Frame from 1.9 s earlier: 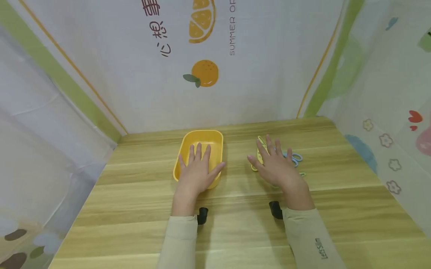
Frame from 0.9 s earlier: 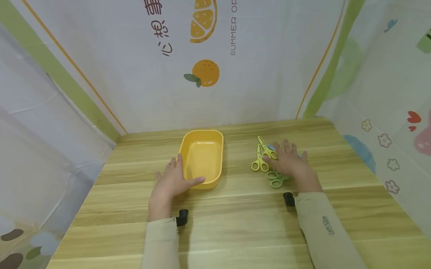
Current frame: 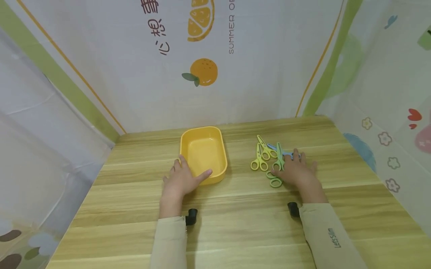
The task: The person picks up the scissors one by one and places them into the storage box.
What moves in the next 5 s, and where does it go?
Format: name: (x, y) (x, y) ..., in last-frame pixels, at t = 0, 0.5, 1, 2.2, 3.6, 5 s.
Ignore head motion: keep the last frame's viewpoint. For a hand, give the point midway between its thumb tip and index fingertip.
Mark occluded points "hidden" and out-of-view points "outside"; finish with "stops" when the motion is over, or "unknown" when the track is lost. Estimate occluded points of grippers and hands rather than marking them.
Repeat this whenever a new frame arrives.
light green scissors: (279, 158) (279, 157) (280, 157) (279, 157) (259, 135) (217, 156)
right hand: (276, 163) (275, 161) (274, 164) (274, 170) (254, 142) (214, 163)

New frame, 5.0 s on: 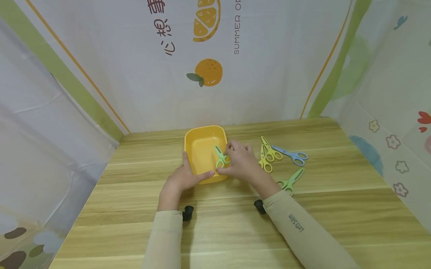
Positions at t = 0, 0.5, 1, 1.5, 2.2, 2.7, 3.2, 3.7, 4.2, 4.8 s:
right hand: (218, 164) (219, 165) (229, 154) (266, 144) (296, 151) (297, 157) stops

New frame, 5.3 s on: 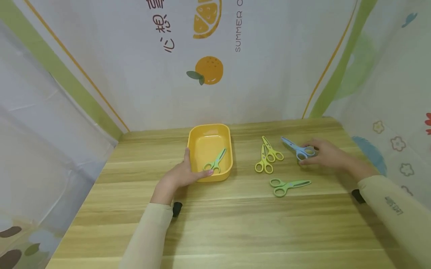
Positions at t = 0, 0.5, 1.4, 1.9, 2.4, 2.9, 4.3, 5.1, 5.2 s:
blue scissors: (299, 149) (278, 133) (238, 123) (220, 136) (215, 147) (216, 156) stops
right hand: (297, 156) (278, 140) (238, 134) (219, 145) (213, 155) (213, 163) (239, 142) (266, 152) (267, 153)

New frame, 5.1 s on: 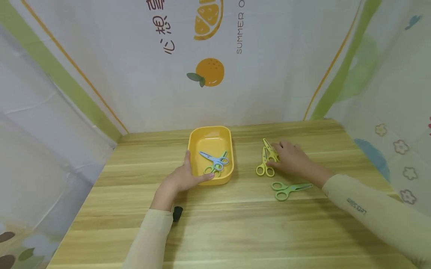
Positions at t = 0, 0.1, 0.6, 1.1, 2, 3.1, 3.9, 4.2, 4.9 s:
yellow scissors: (271, 150) (271, 150) (271, 151) (273, 150) (274, 151) (273, 148) (265, 131) (260, 128) (247, 124)
right hand: (267, 155) (268, 156) (269, 162) (274, 164) (274, 164) (275, 158) (263, 139) (258, 136) (246, 133)

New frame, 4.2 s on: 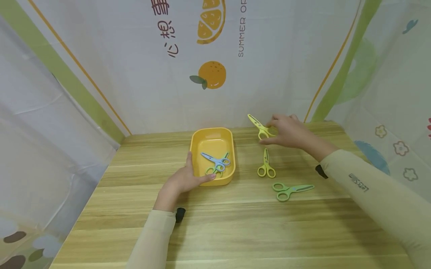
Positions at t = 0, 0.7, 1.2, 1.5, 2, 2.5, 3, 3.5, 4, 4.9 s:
yellow scissors: (261, 128) (249, 124) (236, 126) (230, 132) (216, 148) (209, 154) (204, 171) stops
right hand: (259, 137) (247, 134) (234, 135) (226, 139) (214, 155) (205, 161) (201, 157) (209, 152) (220, 140) (248, 143)

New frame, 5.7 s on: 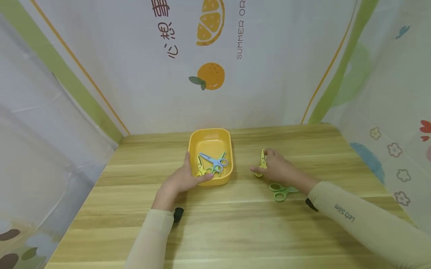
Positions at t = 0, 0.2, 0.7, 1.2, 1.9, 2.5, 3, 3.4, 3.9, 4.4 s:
yellow scissors: (263, 164) (263, 164) (268, 166) (264, 165) (261, 163) (262, 164) (263, 163) (260, 148) (245, 138) (235, 136)
right hand: (256, 160) (258, 166) (258, 172) (259, 172) (259, 172) (260, 174) (261, 174) (258, 158) (248, 148) (238, 147)

